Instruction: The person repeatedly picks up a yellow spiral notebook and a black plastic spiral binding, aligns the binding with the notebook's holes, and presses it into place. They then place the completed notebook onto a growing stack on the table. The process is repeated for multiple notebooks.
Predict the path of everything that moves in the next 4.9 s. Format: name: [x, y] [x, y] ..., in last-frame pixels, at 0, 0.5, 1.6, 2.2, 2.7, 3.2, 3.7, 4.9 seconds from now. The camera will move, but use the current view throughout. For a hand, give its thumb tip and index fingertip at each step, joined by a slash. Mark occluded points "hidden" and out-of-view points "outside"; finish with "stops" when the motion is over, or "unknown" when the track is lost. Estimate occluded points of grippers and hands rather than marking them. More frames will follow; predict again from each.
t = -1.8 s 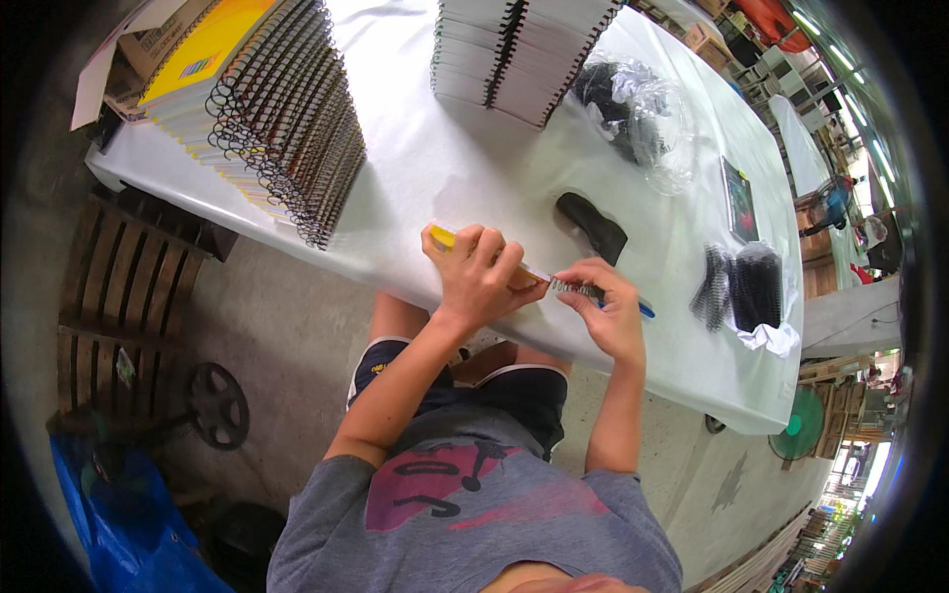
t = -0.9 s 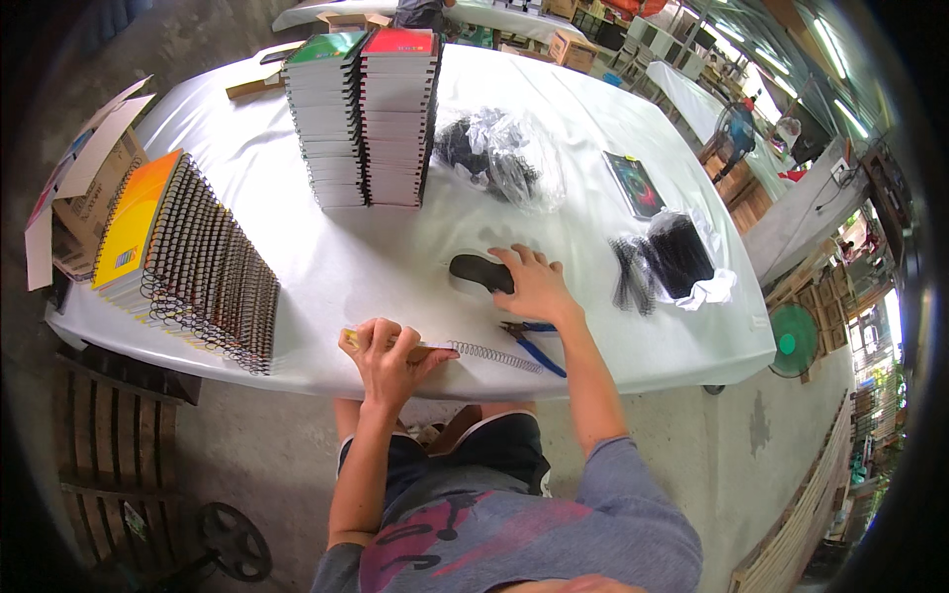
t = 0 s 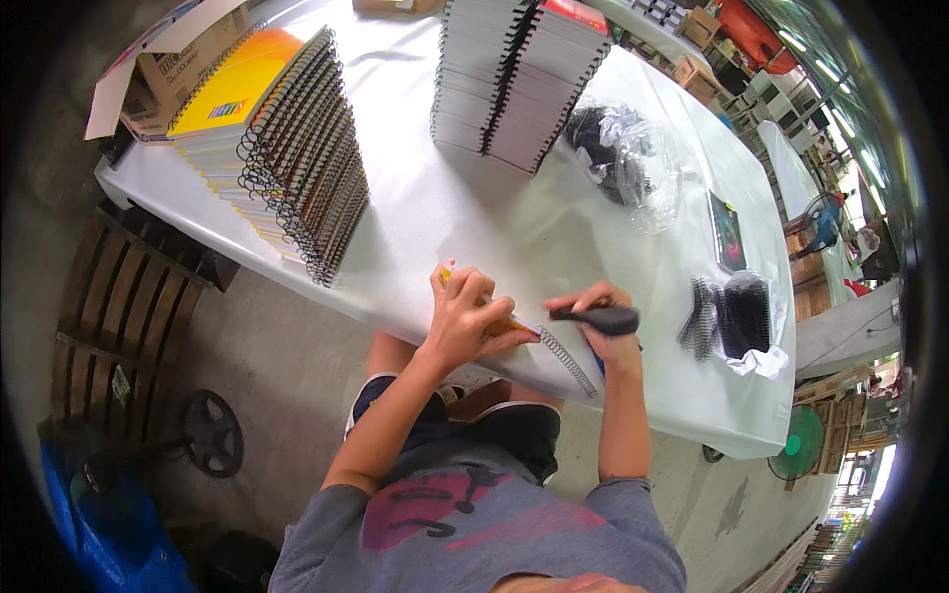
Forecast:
yellow-orange notebook: [489, 304] [495, 313] [489, 308] [499, 312] stops
black spiral binding coil: [568, 360] [575, 356] [571, 352] [554, 342] [550, 332] [549, 330] [539, 324] [521, 307]
black rubber pad: [599, 319] [570, 324] [541, 322] [538, 306] [524, 292] [514, 289] [521, 289] [581, 248]
left hand: [529, 343]/[504, 312] [526, 339]/[494, 302] [521, 338]/[491, 304] [523, 333]/[492, 293] [523, 327]/[486, 284] [521, 326]/[473, 266] [518, 323]/[463, 267] [502, 303]/[468, 272]
right hand: [575, 312]/[573, 300] [553, 327]/[543, 316] [538, 320]/[529, 311] [533, 306]/[523, 300] [527, 297]/[516, 292] [520, 293]/[506, 285] [512, 286]/[501, 278] [596, 268]/[599, 240]

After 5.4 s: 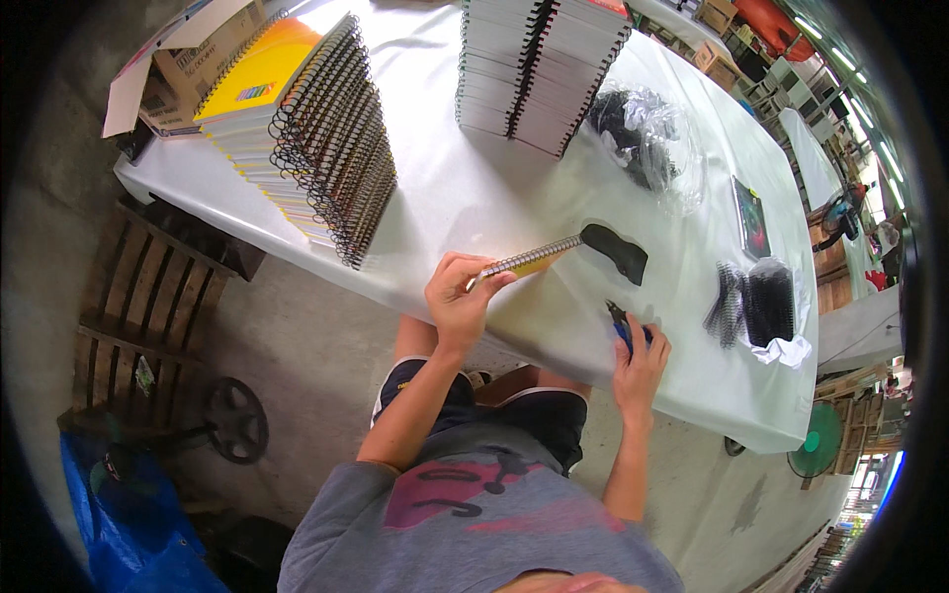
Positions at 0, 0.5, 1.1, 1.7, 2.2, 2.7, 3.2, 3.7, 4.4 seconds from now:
yellow-orange notebook: [522, 264] [517, 252] [517, 244] [539, 309] [488, 403] [288, 22] [298, 58] [281, 69] [301, 68]
black spiral binding coil: [531, 255] [533, 248] [532, 240] [541, 262] [467, 141] [384, 33] [373, 51] [339, 76] [353, 74]
blue-handled cutting pliers: [624, 326] [541, 326] [522, 348] [638, 339] [637, 334] stops
stack of yellow spiral notebooks: [308, 136] [308, 136] [308, 136] [308, 136] [308, 136] [308, 136] [308, 136] [308, 136] [324, 152]
left hand: [509, 278]/[495, 267] [506, 286]/[495, 277] [496, 281]/[483, 272] [456, 285]/[433, 247] [502, 401]/[515, 398] [214, 113]/[202, 81] [229, 108]/[234, 76] [220, 184]/[196, 151] [340, 254]/[311, 217]
right hand: [616, 342]/[635, 315] [531, 343]/[540, 301] [534, 364]/[517, 325] [613, 335]/[642, 293] [532, 384]/[569, 262] outside [321, 21]/[372, 15] [409, 68]/[407, 41] [406, 202]/[402, 162]

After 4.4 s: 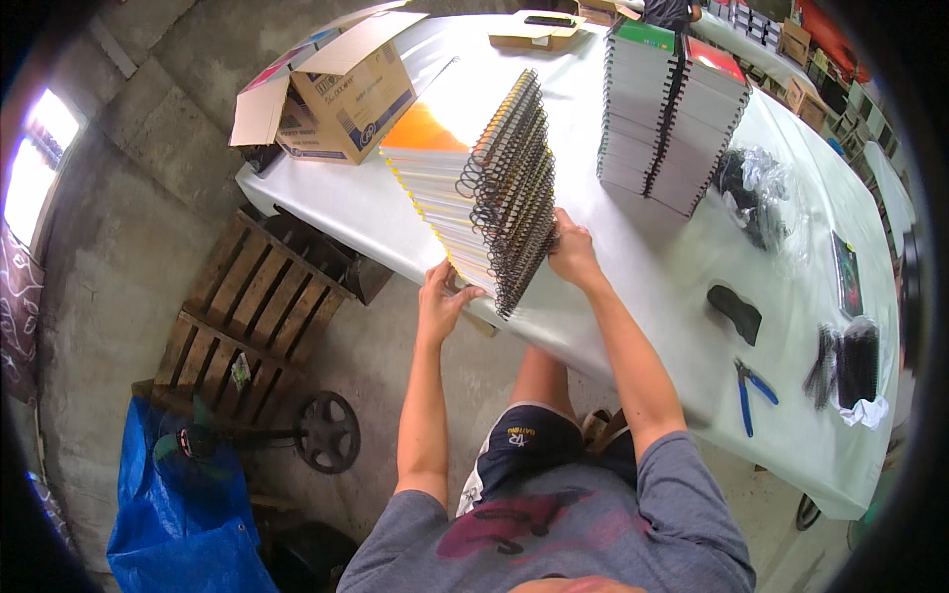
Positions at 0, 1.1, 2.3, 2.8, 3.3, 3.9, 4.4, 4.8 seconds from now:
blue-handled cutting pliers: [749, 387] [749, 387] [606, 392] [549, 366] stops
stack of yellow spiral notebooks: [479, 196] [536, 244] [545, 293] stops
left hand: [484, 294]/[457, 255] [479, 318]/[470, 284] [500, 346]/[499, 339] [504, 346]/[503, 341] [504, 350]/[501, 341] [504, 355]/[501, 344] [483, 365]/[493, 356] [497, 342]/[498, 340]
right hand: [548, 250]/[546, 211] [615, 324]/[627, 272] [609, 400]/[615, 368] [562, 374]/[563, 347] [567, 368]/[563, 355] [557, 370]/[556, 347] [565, 368]/[562, 341] [561, 365]/[557, 333]

